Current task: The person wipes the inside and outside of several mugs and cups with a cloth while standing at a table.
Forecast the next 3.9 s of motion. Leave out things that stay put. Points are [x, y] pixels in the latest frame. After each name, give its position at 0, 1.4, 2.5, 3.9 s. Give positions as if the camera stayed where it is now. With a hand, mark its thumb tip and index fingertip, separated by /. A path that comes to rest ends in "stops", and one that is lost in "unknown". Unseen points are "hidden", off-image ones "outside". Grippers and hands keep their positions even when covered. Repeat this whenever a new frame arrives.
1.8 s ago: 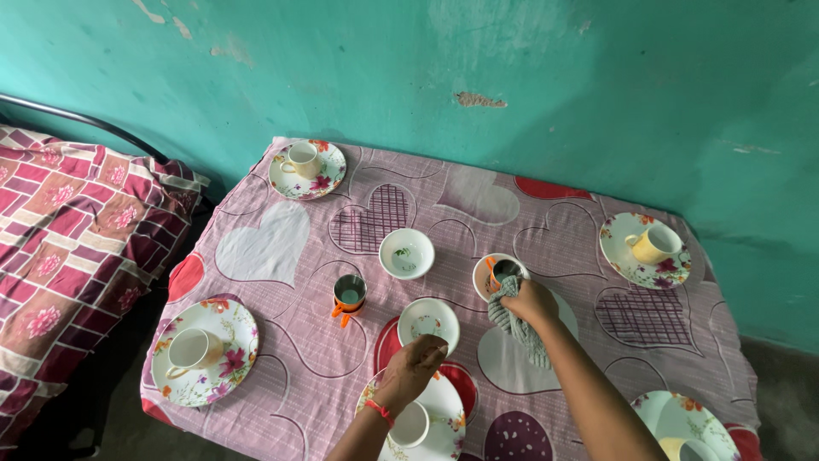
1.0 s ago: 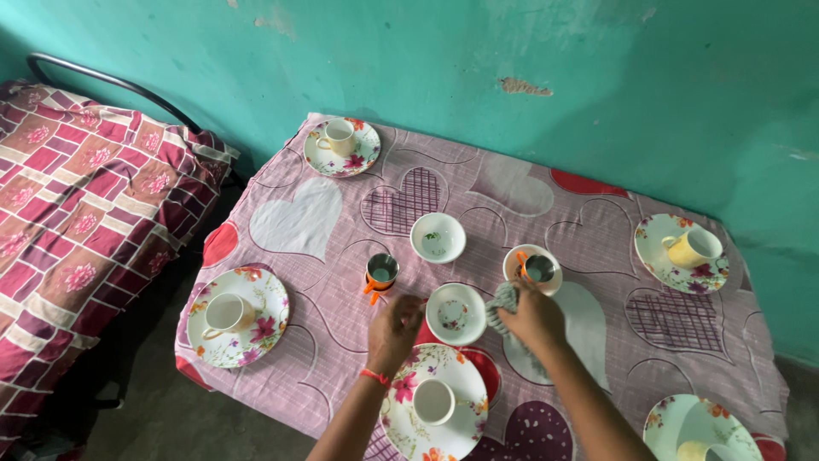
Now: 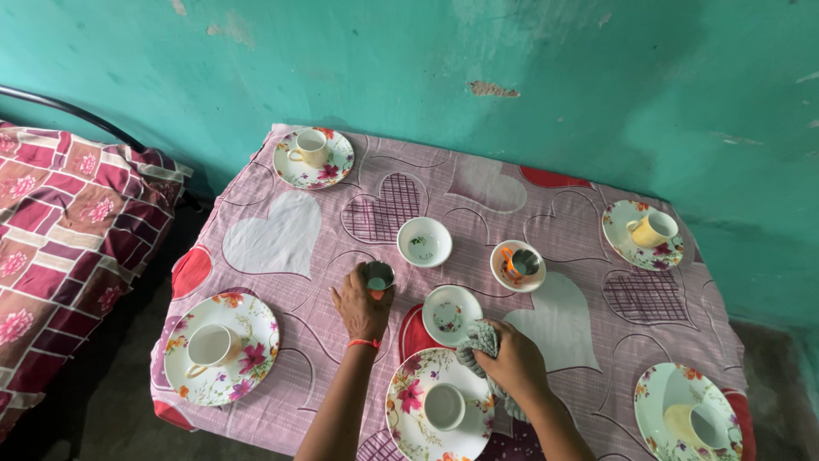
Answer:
grey-green cloth: [480, 348] [514, 367] [522, 421] [580, 413]
orange steel-lined mug with flower print: [377, 279] [476, 389] [522, 397] [559, 390]
left hand: [393, 288]/[364, 263] [478, 369]/[472, 366] [532, 397]/[486, 328] [543, 366]/[513, 313]
right hand: [476, 350]/[481, 322] [506, 344]/[514, 325] [551, 359]/[527, 353] [543, 407]/[559, 357]

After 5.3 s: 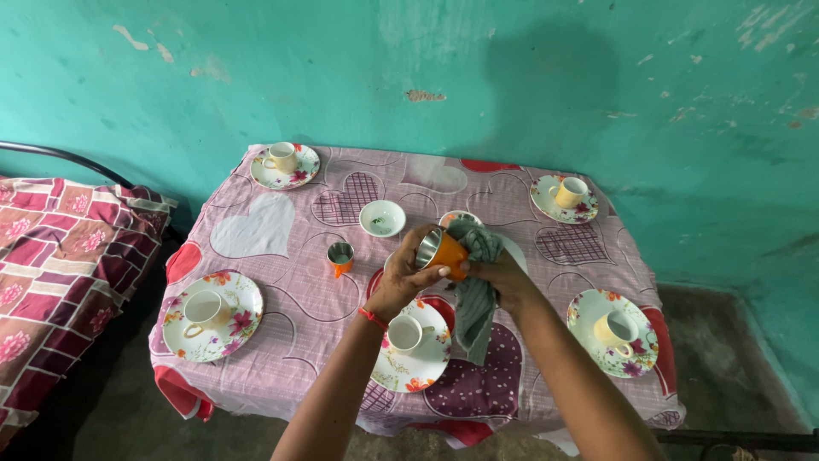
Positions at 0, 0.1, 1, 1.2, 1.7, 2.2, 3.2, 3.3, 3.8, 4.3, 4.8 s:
grey-green cloth: [476, 284] [470, 292] [449, 265] [451, 263] [477, 266] [455, 274] [471, 283] [480, 281] [460, 283] [469, 319] [474, 287]
orange steel-lined mug with flower print: [443, 254] [442, 253] [427, 253] [427, 259] [440, 263] [431, 266] [429, 271] [433, 271] [432, 275] [435, 277] [430, 282]
left hand: [445, 270]/[438, 230] [445, 269]/[437, 228] [428, 259]/[423, 245] [436, 269]/[422, 243] [437, 251]/[440, 246] [418, 249]/[430, 249] [449, 287]/[423, 243] [452, 294]/[423, 247] [444, 300]/[429, 256] [445, 303]/[434, 254] [429, 286]/[434, 266]
right hand: [463, 264]/[458, 241] [461, 266]/[459, 241] [434, 290]/[437, 256] [435, 291]/[444, 245] [455, 273]/[469, 249] [439, 293]/[460, 257] [451, 297]/[463, 264] [455, 290]/[463, 265] [450, 308]/[452, 264] [452, 299]/[446, 282] [454, 300]/[456, 268]

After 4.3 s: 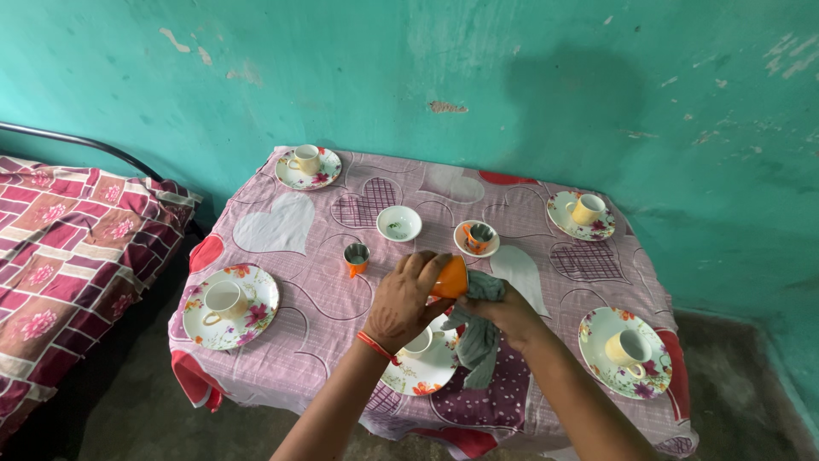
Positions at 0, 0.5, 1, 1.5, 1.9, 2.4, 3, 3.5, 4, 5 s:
grey-green cloth: [477, 323] [485, 290] [477, 287] [489, 318] [494, 308] [498, 310] [493, 301] [496, 312] [502, 309] [496, 293]
left hand: [456, 302]/[448, 254] [441, 285]/[447, 267] [435, 301]/[442, 258] [458, 305]/[463, 250] [458, 290]/[449, 248] [455, 313]/[453, 251] [463, 321]/[447, 248] [448, 300]/[449, 249] [444, 286]/[445, 261] [440, 287]/[445, 262]
right hand: [462, 301]/[457, 285] [464, 301]/[468, 270] [460, 307]/[462, 283] [476, 295]/[476, 271] [474, 295]/[478, 264] [481, 293]/[482, 269] [480, 321]/[475, 300] [476, 308]/[481, 275] [488, 295]/[489, 266] [472, 302]/[477, 276]

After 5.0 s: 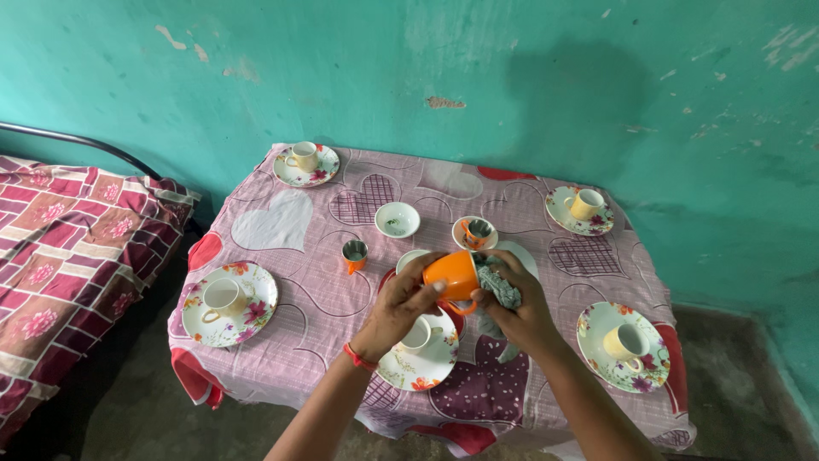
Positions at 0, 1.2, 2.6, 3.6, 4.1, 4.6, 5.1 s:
grey-green cloth: [496, 288] [487, 297] [485, 292] [482, 285] [484, 286] [483, 285] [475, 281]
left hand: [440, 283]/[445, 258] [446, 300]/[446, 266] [443, 277]/[437, 258] [423, 259]/[451, 279] [427, 258]/[454, 284] [453, 283]/[443, 258] [434, 262]/[440, 271]
right hand: [473, 297]/[478, 271] [458, 311]/[463, 291] [457, 296]/[464, 273] [460, 304]/[465, 278] [461, 299]/[473, 274] [458, 292]/[468, 270] [444, 299]/[462, 265]

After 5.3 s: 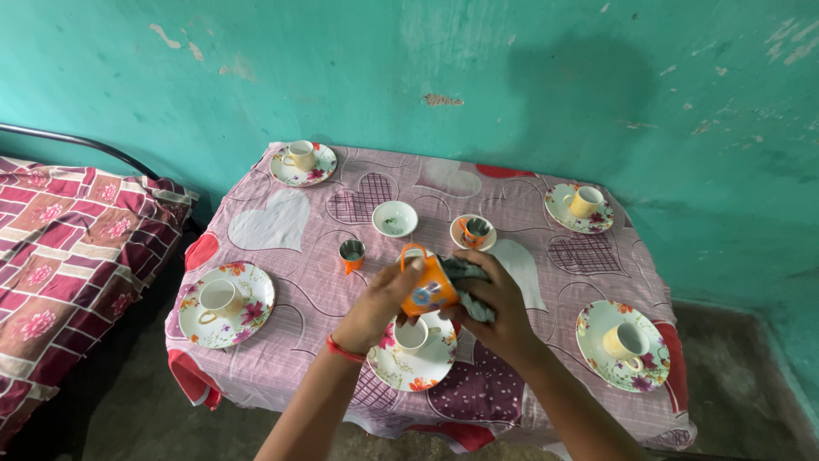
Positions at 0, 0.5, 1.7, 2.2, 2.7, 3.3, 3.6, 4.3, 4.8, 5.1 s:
grey-green cloth: [472, 289] [472, 290] [475, 288] [471, 297] [458, 322] [462, 311] [466, 308] [462, 312] [469, 328] [488, 282]
orange steel-lined mug with flower print: [429, 286] [437, 278] [436, 290] [437, 283] [443, 275] [448, 273] [440, 294] [434, 295] [432, 275] [438, 283]
left hand: [415, 264]/[429, 276] [441, 283]/[433, 255] [412, 261]/[438, 283] [417, 258]/[434, 265] [439, 276]/[432, 250] [447, 281]/[434, 249] [422, 264]/[439, 283] [415, 267]/[435, 269] [427, 275]/[428, 252] [433, 278]/[436, 260]
right hand: [443, 311]/[452, 280] [454, 300]/[454, 278] [451, 306]/[460, 277] [466, 313]/[462, 271] [456, 281]/[453, 266] [464, 276]/[460, 266] [456, 301]/[467, 285] [446, 296]/[455, 277] [455, 290]/[455, 275] [503, 253]/[495, 247]

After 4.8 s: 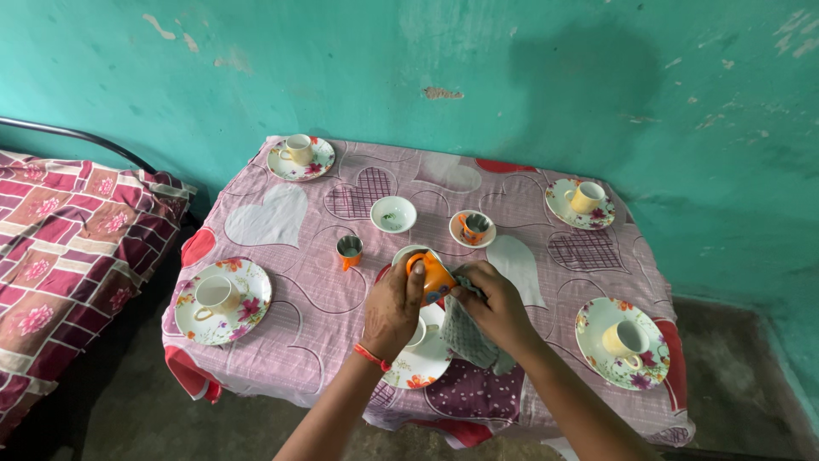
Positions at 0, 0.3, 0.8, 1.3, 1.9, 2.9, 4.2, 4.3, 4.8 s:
grey-green cloth: [468, 330] [487, 284] [441, 298] [462, 320] [467, 324] [479, 301] [477, 315] [478, 315] [446, 306]
orange steel-lined mug with flower print: [431, 277] [437, 285] [418, 308] [433, 282] [423, 306] [442, 294] [432, 294] [432, 294] [412, 294]
left hand: [426, 277]/[427, 253] [432, 281]/[435, 262] [408, 275]/[433, 284] [426, 276]/[427, 268] [416, 270]/[436, 292] [446, 329]/[449, 260] [404, 273]/[437, 287] [401, 272]/[437, 289] [392, 271]/[427, 298]
right hand: [454, 292]/[454, 276] [503, 254]/[495, 248] [440, 329]/[432, 299] [439, 304]/[444, 261] [455, 338]/[452, 315] [467, 330]/[457, 312] [462, 291]/[460, 272] [461, 291]/[458, 272] [445, 324]/[431, 293]

